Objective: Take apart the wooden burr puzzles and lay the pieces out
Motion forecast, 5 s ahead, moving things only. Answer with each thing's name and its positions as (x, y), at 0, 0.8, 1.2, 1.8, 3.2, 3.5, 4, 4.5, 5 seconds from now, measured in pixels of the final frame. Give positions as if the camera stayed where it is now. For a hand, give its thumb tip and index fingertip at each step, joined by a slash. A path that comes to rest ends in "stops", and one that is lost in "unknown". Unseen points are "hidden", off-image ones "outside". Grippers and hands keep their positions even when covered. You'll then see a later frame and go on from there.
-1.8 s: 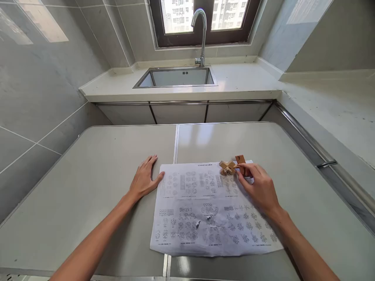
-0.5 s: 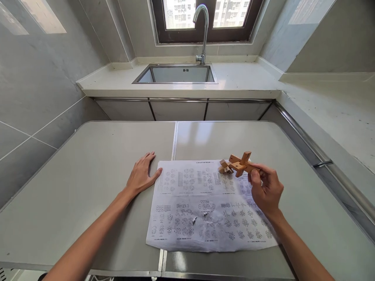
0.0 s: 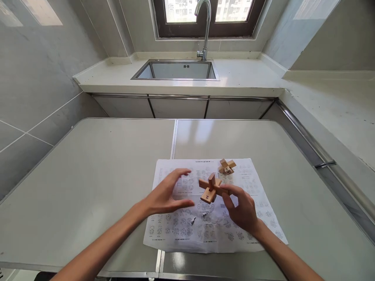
flat notched wooden puzzle slat: (210, 192) (201, 199) (200, 198) (197, 198) (197, 197) (196, 198) (190, 190) (165, 174) (163, 172)
flat slotted wooden puzzle slat: (212, 182) (200, 190) (202, 194) (198, 196) (197, 189) (196, 187) (196, 211) (194, 201) (195, 200)
flat wooden slat with C-shaped cutout: (212, 187) (202, 193) (201, 194) (198, 197) (205, 195) (204, 196) (204, 203) (200, 200) (201, 199)
left hand: (192, 204)/(191, 172) (204, 221)/(205, 182) (200, 216)/(201, 182) (197, 212)/(198, 183) (198, 206)/(203, 178) (202, 210)/(195, 172) (195, 196)/(190, 173) (172, 181)/(161, 162) (169, 178)/(161, 161)
right hand: (225, 192)/(220, 188) (215, 199)/(212, 194) (210, 197)/(207, 195) (208, 199)/(204, 197) (212, 196)/(217, 210) (212, 198)/(216, 212) (209, 203)/(215, 216) (209, 200)/(215, 215) (210, 200)/(216, 214)

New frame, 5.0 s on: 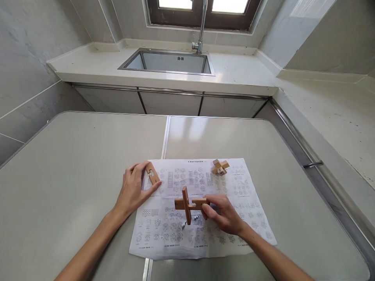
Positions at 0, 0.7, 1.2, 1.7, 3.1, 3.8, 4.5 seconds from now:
flat slotted wooden puzzle slat: (186, 205) (188, 204) (182, 208) (142, 200) (141, 183) (142, 185) (139, 182)
flat wooden slat with C-shaped cutout: (193, 204) (194, 202) (195, 204) (201, 190) (153, 175) stops
left hand: (160, 181)/(150, 162) (194, 237)/(193, 184) (183, 219)/(188, 187) (151, 210)/(145, 179) (153, 186)/(145, 167) (152, 188)/(146, 168) (144, 183)/(139, 169)
right hand: (202, 205)/(208, 220) (204, 201)/(208, 217) (206, 201)/(212, 218) (217, 190)/(217, 207) (160, 182)/(163, 192) (165, 184)/(168, 187) (219, 179)/(214, 185)

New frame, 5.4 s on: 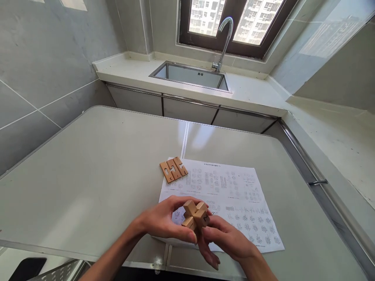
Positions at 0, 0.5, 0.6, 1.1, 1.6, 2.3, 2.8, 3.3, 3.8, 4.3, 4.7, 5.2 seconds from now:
chunky notched wooden puzzle block: (199, 216) (199, 223) (198, 222) (196, 216) (193, 215) (193, 202) (194, 198) (194, 198) (194, 198) (194, 198) (194, 200) (195, 201)
chunky notched wooden puzzle block: (191, 208) (189, 214) (189, 213) (188, 208) (185, 202) (170, 196) (178, 199) (190, 208) (208, 204) (203, 209) (201, 204) (201, 204)
chunky notched wooden puzzle block: (191, 222) (190, 228) (190, 228) (191, 223) (186, 216) (171, 208) (177, 213) (181, 209) (184, 200) (187, 200) (190, 200) (191, 204)
left hand: (200, 251)/(210, 214) (201, 257)/(198, 213) (202, 255)/(197, 213) (205, 243)/(193, 209) (201, 229)/(190, 201) (184, 217)/(179, 195) (192, 227)/(187, 194) (194, 230)/(189, 198) (191, 218)/(188, 191) (190, 217)/(190, 190) (193, 219)/(195, 191) (200, 218)/(199, 190)
right hand: (201, 228)/(199, 247) (195, 231)/(195, 246) (194, 226)/(189, 235) (193, 218)/(185, 214) (199, 210)/(186, 202) (192, 209)/(195, 193) (192, 214)/(191, 202) (195, 219)/(191, 216) (216, 203)/(214, 204) (205, 195)/(212, 208) (202, 191)/(209, 204) (202, 189)/(207, 202)

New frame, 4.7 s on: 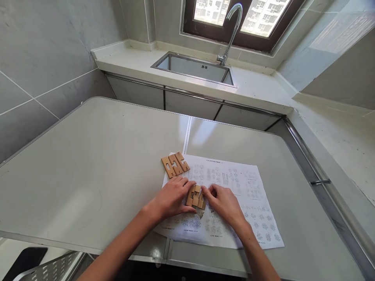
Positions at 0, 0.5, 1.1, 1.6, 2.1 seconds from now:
chunky notched wooden puzzle block: (196, 196) (197, 197) (182, 196) (164, 186) (164, 185)
chunky notched wooden puzzle block: (202, 200) (202, 200) (187, 195) (169, 183) (169, 183)
chunky notched wooden puzzle block: (190, 196) (192, 199) (176, 198) (159, 189) (158, 188)
left hand: (194, 214)/(196, 187) (201, 214)/(200, 186) (186, 207)/(185, 184) (173, 190)/(162, 177) (172, 190)/(157, 173)

